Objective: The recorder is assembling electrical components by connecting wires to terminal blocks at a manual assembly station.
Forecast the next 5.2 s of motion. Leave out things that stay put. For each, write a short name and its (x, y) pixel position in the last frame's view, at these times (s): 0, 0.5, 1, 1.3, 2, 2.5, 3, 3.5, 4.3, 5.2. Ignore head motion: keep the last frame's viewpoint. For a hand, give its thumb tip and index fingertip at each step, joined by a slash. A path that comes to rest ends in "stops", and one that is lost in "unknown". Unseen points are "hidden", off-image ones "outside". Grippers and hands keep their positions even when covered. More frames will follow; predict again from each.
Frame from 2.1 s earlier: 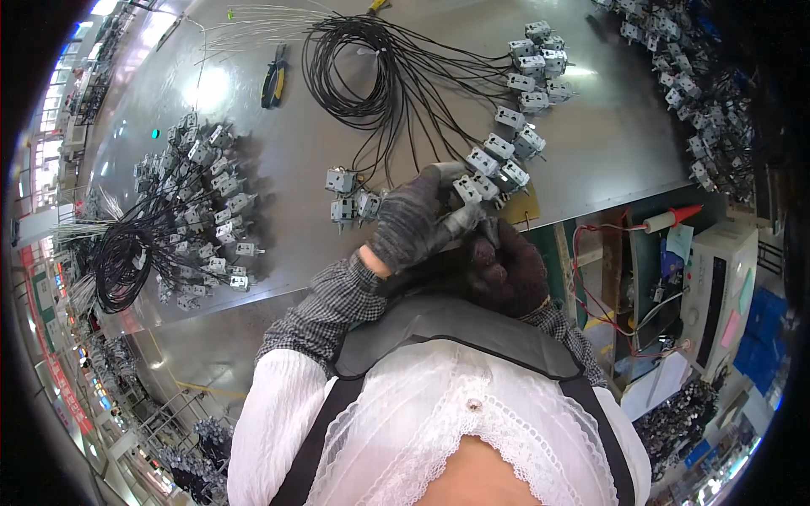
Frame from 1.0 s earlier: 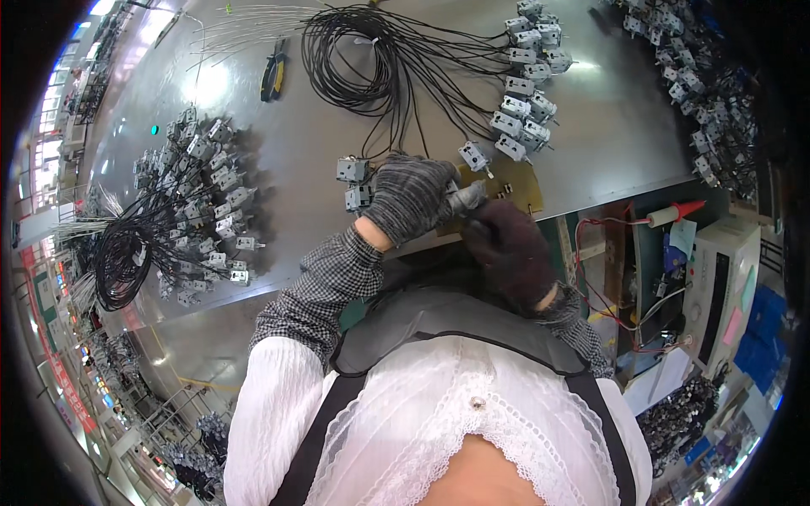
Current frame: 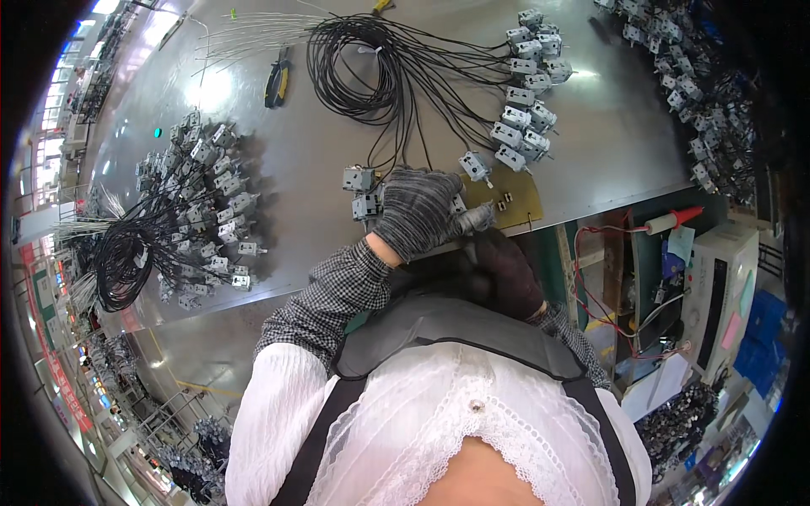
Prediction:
small metal adjusting tool: (471, 239) (470, 235) (469, 232) (497, 203) hidden hidden (494, 235) (504, 187) (475, 226) hidden
left hand: (483, 218)/(450, 193) (481, 211)/(453, 191) (443, 219)/(435, 177) (460, 211)/(449, 183) (469, 214)/(460, 188) (485, 221)/(459, 189) (485, 215)/(465, 178) (441, 224)/(443, 188) (481, 201)/(469, 183) (483, 218)/(467, 191)
right hand: (464, 265)/(469, 250) (474, 245)/(480, 236) (482, 234)/(461, 234) (506, 213)/(499, 201) (469, 252)/(464, 241) (474, 255)/(478, 240) (489, 245)/(476, 240) (508, 203)/(491, 185) (484, 241)/(484, 219) (470, 261)/(474, 240)

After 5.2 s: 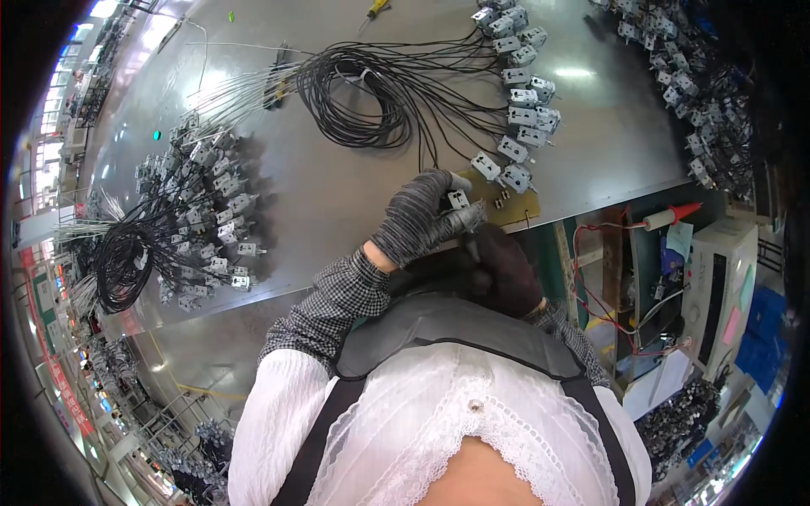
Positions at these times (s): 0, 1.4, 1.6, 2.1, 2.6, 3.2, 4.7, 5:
coiled black wire bundle with metal thermostats: (420, 105) (421, 105) (421, 102) (422, 99) (423, 101) (425, 97) (386, 88) (395, 91)
left hand: (478, 216)/(462, 189) (458, 244)/(448, 189) (462, 224)/(453, 183) (462, 194)/(451, 188) (480, 203)/(452, 194) (480, 215)/(458, 195) (447, 203)/(454, 155) (459, 195)/(462, 163)
right hand: (466, 259)/(470, 238) (489, 202)/(477, 189) (486, 206)/(476, 194) (488, 216)/(488, 199) (462, 249)/(472, 233) (467, 260)/(466, 246) (502, 203)/(487, 193) (507, 199)/(497, 188)

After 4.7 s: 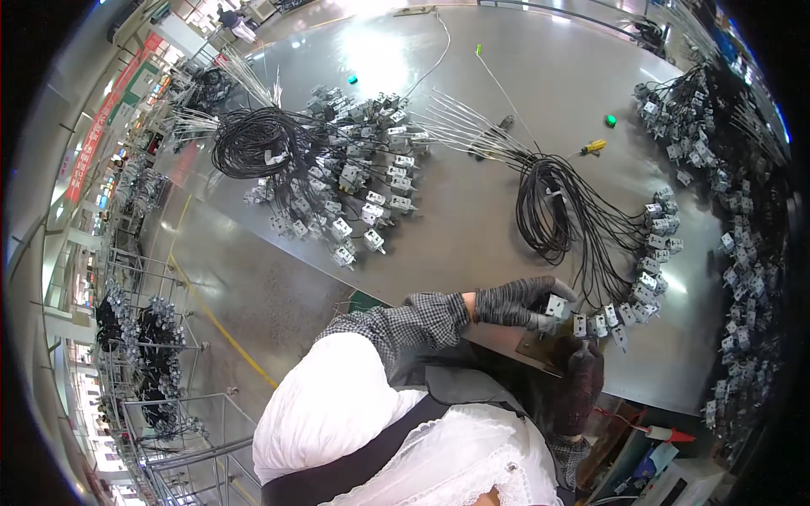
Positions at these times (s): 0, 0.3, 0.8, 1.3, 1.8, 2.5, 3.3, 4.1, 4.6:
coiled black wire bundle with metal thermostats: (582, 230) (576, 233) (563, 250) (564, 249) (567, 249) (565, 244) (463, 156) (320, 145) (320, 145)
coiled black wire bundle with metal thermostats: hidden hidden hidden hidden hidden (709, 122) (709, 122) (709, 122) (682, 106)
left hand: (552, 330)/(576, 301) (557, 329)/(573, 310) (554, 335)/(552, 322) (545, 340)/(550, 319) (548, 350)/(552, 322) (529, 322)/(542, 313) (395, 138)/(390, 112) (548, 104)/(534, 63) (690, 69)/(674, 56)
right hand: (582, 355)/(574, 341) (585, 354)/(583, 342) (552, 367)/(561, 355) (526, 371)/(540, 360) (532, 373)/(541, 362) (547, 359)/(528, 350) (529, 380)/(522, 359) (640, 327)/(643, 319) (653, 342)/(663, 337)

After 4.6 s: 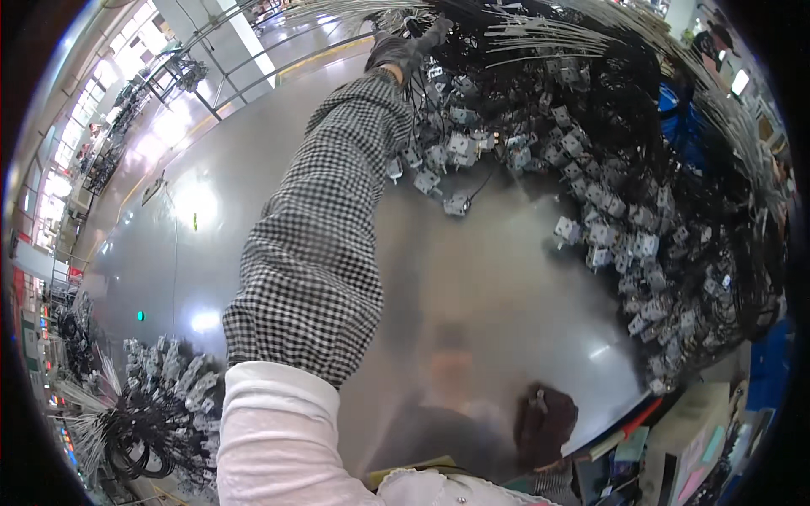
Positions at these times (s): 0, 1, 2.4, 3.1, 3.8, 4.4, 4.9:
coiled black wire bundle with metal thermostats: (428, 95) (374, 425) hidden outside (322, 419) stops
yellow and black pliers: (246, 329) (246, 329) (246, 329) (246, 329) (246, 329) (266, 319) (267, 381)
small metal adjusting tool: hidden hidden hidden hidden (417, 427) (405, 455) hidden
left hand: (418, 36)/(396, 37) (263, 185)/(343, 184) (184, 465)/(206, 427) (199, 454)/(169, 394) (369, 347)/(337, 313) (268, 290)/(248, 277) (246, 348)/(237, 322)
right hand: (534, 404)/(543, 392) (539, 393)/(547, 383) (485, 305)/(454, 295) (503, 277)/(515, 261) (429, 435)/(428, 419) (418, 461)/(410, 451) (391, 474)/(391, 456)

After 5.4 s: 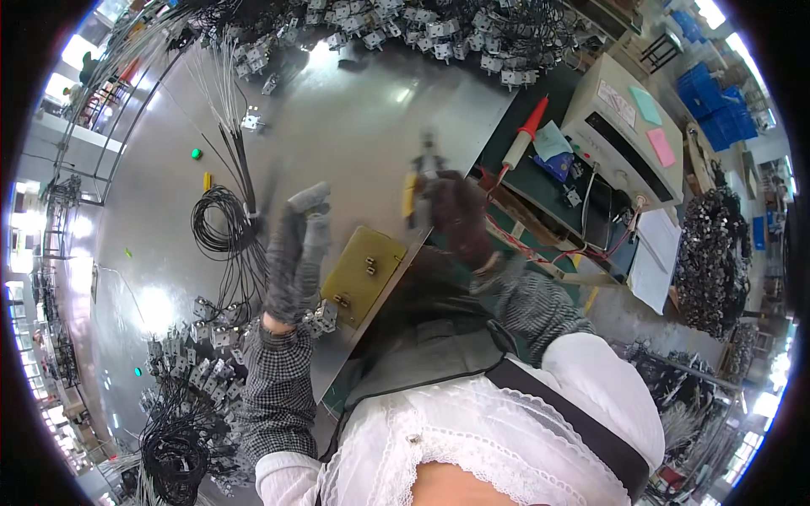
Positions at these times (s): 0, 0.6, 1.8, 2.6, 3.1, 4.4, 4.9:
coiled black wire bundle with metal thermostats: (238, 253) (238, 253) (238, 268) (249, 273) (248, 272) (248, 271) (241, 272)
small metal adjusting tool: hidden hidden (360, 291) (361, 301) hidden hidden (383, 293)
left hand: (320, 217)/(319, 190) (281, 256)/(286, 240) (275, 326)/(259, 305) (349, 290)/(337, 279) (358, 292)/(339, 282) (369, 288)/(342, 279) (322, 338)/(294, 308)
right hand: (449, 180)/(435, 181) (543, 153)/(537, 142) (369, 298)/(361, 295) (370, 309)/(360, 292) (376, 316)/(375, 299) (379, 323)/(377, 312) (382, 274)/(377, 291)

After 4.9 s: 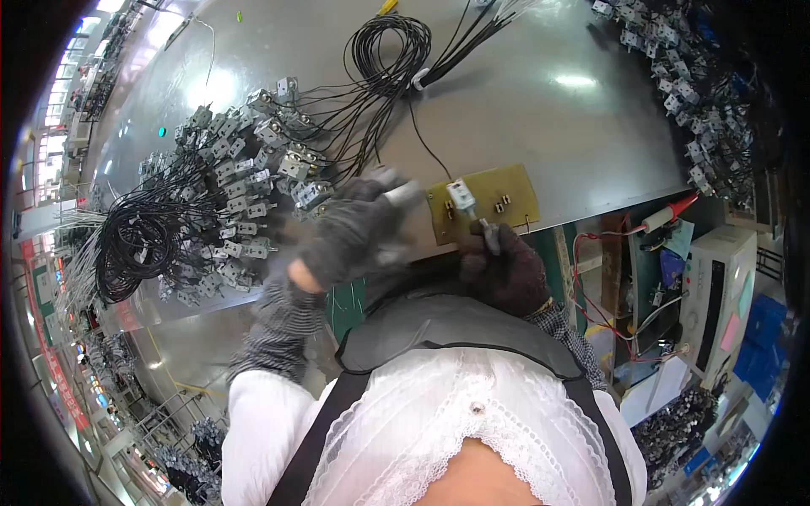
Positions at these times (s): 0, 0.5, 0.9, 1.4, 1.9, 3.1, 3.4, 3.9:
small metal adjusting tool: (489, 235) (513, 171) (467, 226) hidden hidden (513, 191) (484, 231) hidden
left hand: (401, 229)/(403, 182) (447, 210)/(444, 184) (455, 201)/(446, 179) (470, 218)/(451, 190) (480, 217)/(459, 190) (463, 209)/(452, 186) (462, 210)/(456, 187) (469, 219)/(455, 186)
right hand: (502, 220)/(485, 229) (530, 175)/(506, 163) (474, 237)/(477, 223) (453, 259)/(455, 241) (470, 247)/(479, 233) (521, 198)/(512, 187) (489, 243)/(493, 224) (462, 251)/(461, 235)

